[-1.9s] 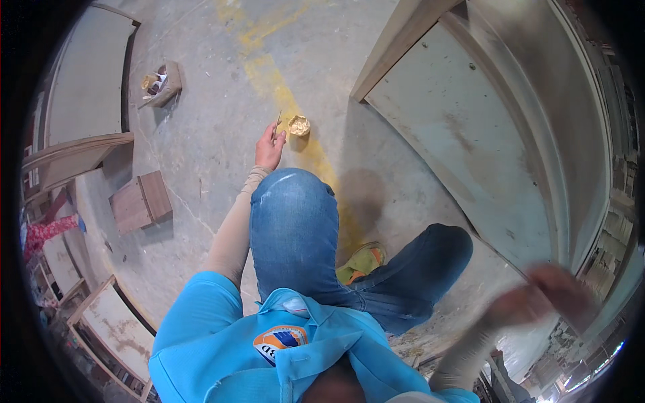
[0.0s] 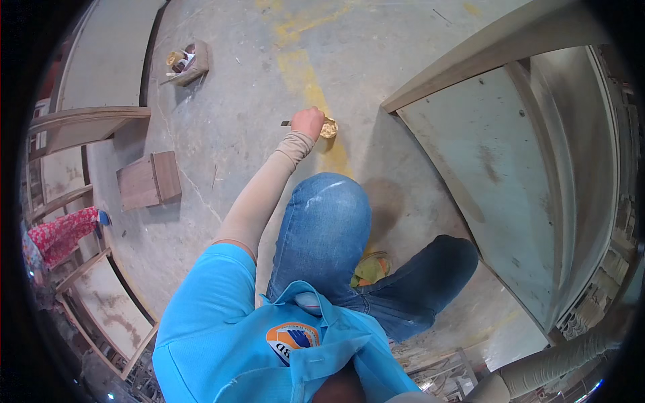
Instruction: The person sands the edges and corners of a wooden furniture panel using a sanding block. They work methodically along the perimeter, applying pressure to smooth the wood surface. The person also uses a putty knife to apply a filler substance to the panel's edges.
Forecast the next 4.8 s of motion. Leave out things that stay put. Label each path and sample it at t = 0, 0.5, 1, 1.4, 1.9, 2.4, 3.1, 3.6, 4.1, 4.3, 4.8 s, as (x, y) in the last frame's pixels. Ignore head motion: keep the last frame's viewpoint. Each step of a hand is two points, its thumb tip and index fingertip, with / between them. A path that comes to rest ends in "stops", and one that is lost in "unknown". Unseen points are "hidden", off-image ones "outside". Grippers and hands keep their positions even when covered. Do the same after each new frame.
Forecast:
narrow metal putty knife: (300, 124) (307, 125) (311, 135) (351, 75) (577, 37) outside outside (431, 68) (478, 79) (486, 78) (495, 82)
left hand: (317, 120)/(315, 121) (320, 120)/(318, 122) (312, 134)/(310, 136) (340, 88)/(344, 79) (542, 43)/(547, 30) outside outside (421, 76)/(423, 66) (470, 95)/(476, 79) (476, 95)/(480, 79) (488, 97)/(492, 85)

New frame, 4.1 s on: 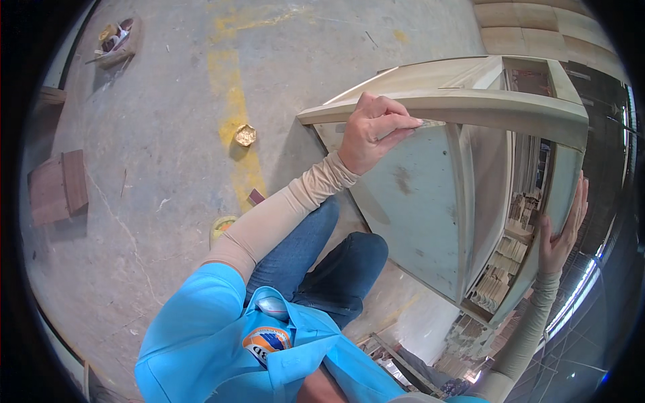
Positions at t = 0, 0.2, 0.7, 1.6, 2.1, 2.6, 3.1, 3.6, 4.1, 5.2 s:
narrow metal putty knife: (419, 124) (425, 124) (430, 127) (431, 122) (428, 121) (429, 126) (425, 125) (427, 123) (431, 116) (415, 113)
left hand: (408, 133)/(419, 126) (412, 133)/(422, 125) (420, 136)/(428, 130) (418, 129)/(428, 124) (413, 130)/(423, 125) (415, 132)/(424, 126) (411, 132)/(420, 125) (413, 128)/(424, 123) (416, 125)/(428, 120) (406, 120)/(417, 116)

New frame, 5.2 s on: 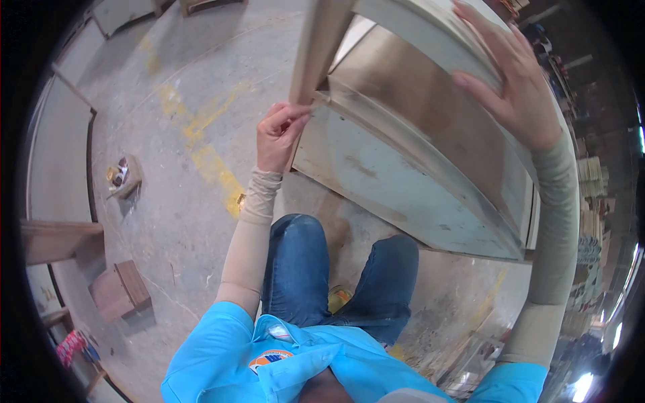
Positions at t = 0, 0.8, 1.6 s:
narrow metal putty knife: (306, 109) (271, 111) (304, 132)
left hand: (305, 119)/(309, 110) (284, 112)/(290, 103) (295, 130)/(304, 125)
right hand: (462, 79)/(460, 7) (466, 79)/(469, 6) (588, 184)/(602, 169)

